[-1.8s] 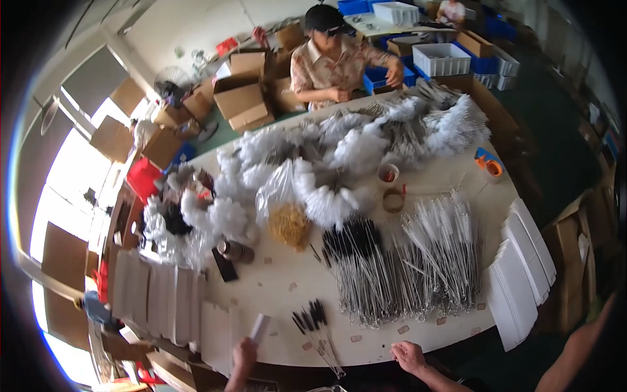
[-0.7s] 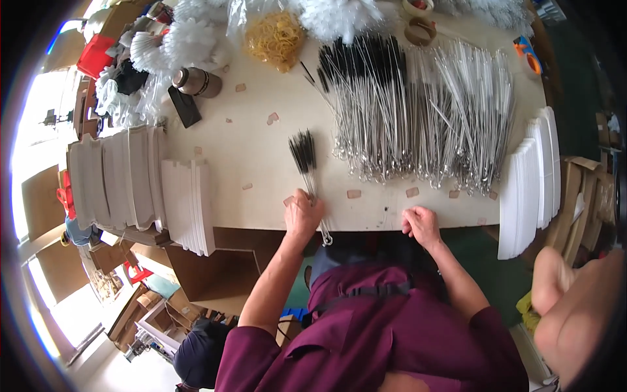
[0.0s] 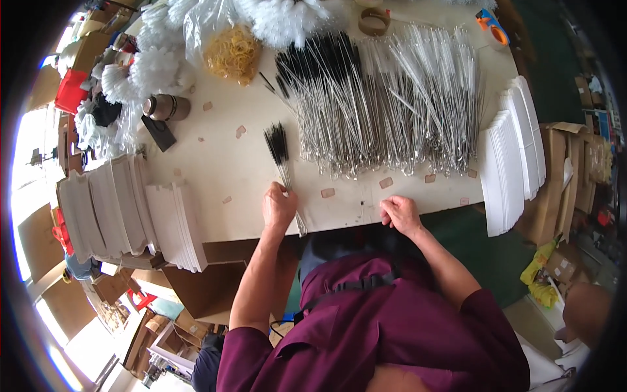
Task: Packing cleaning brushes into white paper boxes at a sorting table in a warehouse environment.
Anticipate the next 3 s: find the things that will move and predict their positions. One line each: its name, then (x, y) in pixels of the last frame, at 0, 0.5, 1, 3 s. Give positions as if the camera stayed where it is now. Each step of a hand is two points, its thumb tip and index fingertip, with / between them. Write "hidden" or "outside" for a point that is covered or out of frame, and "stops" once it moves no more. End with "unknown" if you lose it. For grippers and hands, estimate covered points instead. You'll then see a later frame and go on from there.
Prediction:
bunch of black-bristled brushes: (285, 176) (289, 174) (284, 158) (218, 141)
left hand: (289, 192)/(281, 192) (294, 194)/(284, 197) (287, 172)/(282, 174) unknown

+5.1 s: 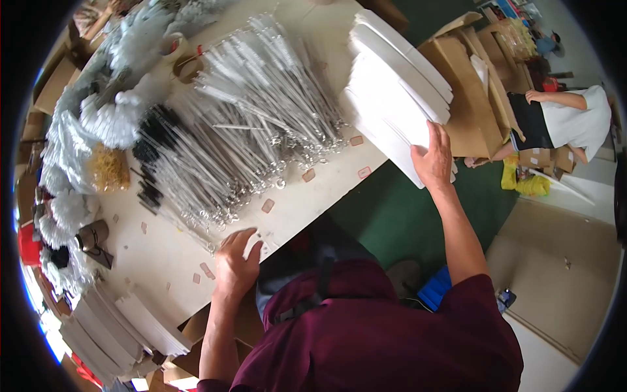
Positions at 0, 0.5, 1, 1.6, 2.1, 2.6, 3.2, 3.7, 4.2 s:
long white paper box: (392, 132) (261, 229) (245, 252) (237, 256) (236, 261) (241, 258) (257, 250) (254, 252) (271, 252)
left hand: (260, 244)/(254, 228) (267, 244)/(259, 207) (274, 256)/(254, 221) (263, 250)/(242, 222) (262, 248)/(246, 228) (267, 251)/(254, 232) (266, 262)/(250, 239) (267, 258)/(252, 242) (275, 260)/(273, 265)
right hand: (416, 147)/(426, 122) (300, 230)/(282, 199) (283, 219)/(280, 212) (280, 224)/(276, 210) (273, 230)/(275, 223) (278, 236)/(271, 209) (283, 247)/(267, 221) (279, 245)/(268, 226) (262, 240)/(276, 240)

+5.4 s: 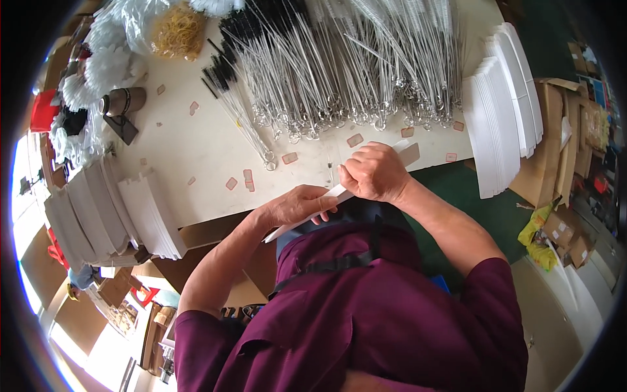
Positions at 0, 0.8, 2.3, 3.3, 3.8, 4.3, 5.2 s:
long white paper box: (338, 193) (335, 191) (327, 193) (288, 197) (300, 197) (305, 206) (312, 212)
left hand: (337, 199)/(332, 212) (333, 194)/(316, 202) (331, 194)/(325, 199) (331, 192)/(321, 176) (333, 189)/(314, 152) (338, 195)/(328, 159) (342, 204)/(324, 173)
right hand: (343, 168)/(360, 175) (340, 164)/(354, 171) (328, 161)/(350, 168) (350, 154)/(353, 129) (337, 174)/(338, 169) (339, 182)/(340, 178) (340, 179)/(341, 179)

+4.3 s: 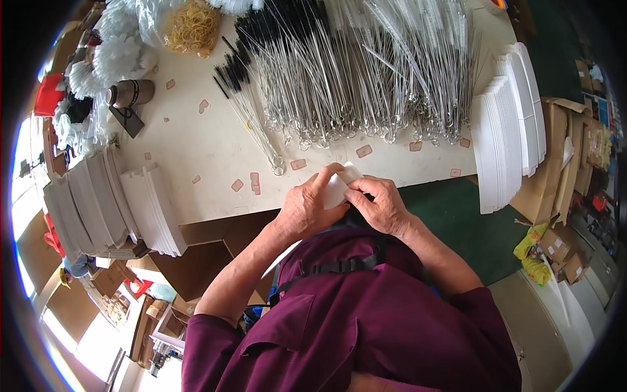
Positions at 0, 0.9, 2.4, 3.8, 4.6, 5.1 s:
bunch of black-bristled brushes: (250, 116) (250, 116) (250, 116) (250, 116) (250, 116) (210, 117)
long white paper box: (313, 216) (320, 220) (315, 223) (216, 184) (222, 180) (222, 180)
left hand: (345, 205)/(337, 169) (347, 213)/(332, 182) (339, 211)/(328, 187) (232, 160)/(210, 151) (267, 154)/(264, 154) (179, 173)/(182, 182)
right hand: (347, 193)/(348, 188) (348, 189)/(349, 189) (334, 212)/(336, 179) (352, 182)/(352, 184) (306, 188)/(303, 180) (265, 147)/(264, 144)

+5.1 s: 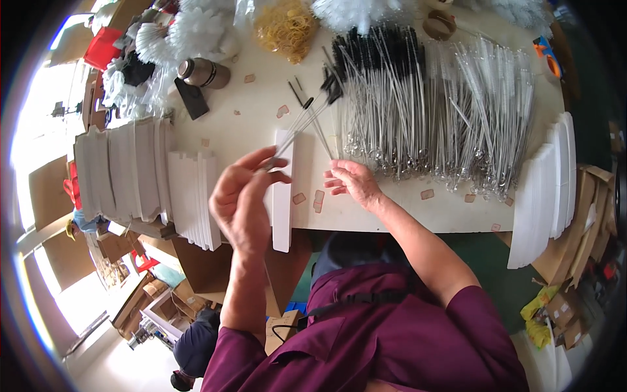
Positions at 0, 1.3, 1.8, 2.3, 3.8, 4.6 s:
bunch of black-bristled brushes: (299, 127) (491, 171) (477, 177) (472, 176) (488, 137) (382, 193)
bunch of white-bristled brushes: hidden (455, 116) (449, 114) (444, 126) (469, 58) (406, 221)
left hand: (260, 176)/(262, 186) (450, 163)/(446, 154) (448, 157)/(446, 148) (441, 173)/(439, 170) (393, 144)/(396, 170) (359, 177)/(354, 183)
right hand: (330, 169)/(326, 165) (487, 181)/(474, 182) (475, 190)/(463, 192) (470, 190)/(459, 193) (487, 145)/(472, 145) (409, 217)/(397, 230)

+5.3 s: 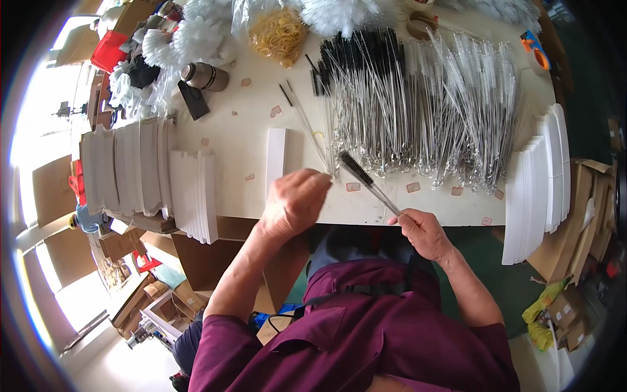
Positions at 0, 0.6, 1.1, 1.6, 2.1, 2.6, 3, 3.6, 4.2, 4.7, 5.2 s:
bunch of black-bristled brushes: (382, 198) (380, 208) (366, 226) (368, 220) (373, 214) (373, 216) (373, 218) (373, 218) (376, 220) (381, 224) (377, 217)
long white paper box: (275, 174) (281, 178) (255, 150) (260, 150) (264, 152) (272, 157) (270, 154) (274, 161) (276, 163) (269, 161) (320, 153)
bunch of white-bristled brushes: (386, 201) (385, 212) (371, 228) (373, 222) (379, 216) (380, 217) (379, 219) (379, 220) (383, 224) (386, 227) (383, 221)
left hand: (326, 186)/(326, 180) (285, 194)/(270, 186) (258, 150)/(266, 132) (261, 141)/(271, 132) (267, 144)/(281, 138) (272, 145)/(286, 142) (275, 148)/(289, 143) (276, 151)/(290, 147) (275, 151)/(291, 147) (281, 155)/(288, 151) (329, 187)/(320, 181)
right hand: (399, 219)/(391, 226) (400, 223)/(397, 240) (390, 238)/(392, 254) (391, 230)/(393, 247) (398, 222)/(399, 229) (402, 222)/(405, 226) (399, 225)/(401, 235) (396, 228)/(399, 241) (399, 229)/(400, 248) (404, 233)/(404, 252) (402, 229)/(401, 247)

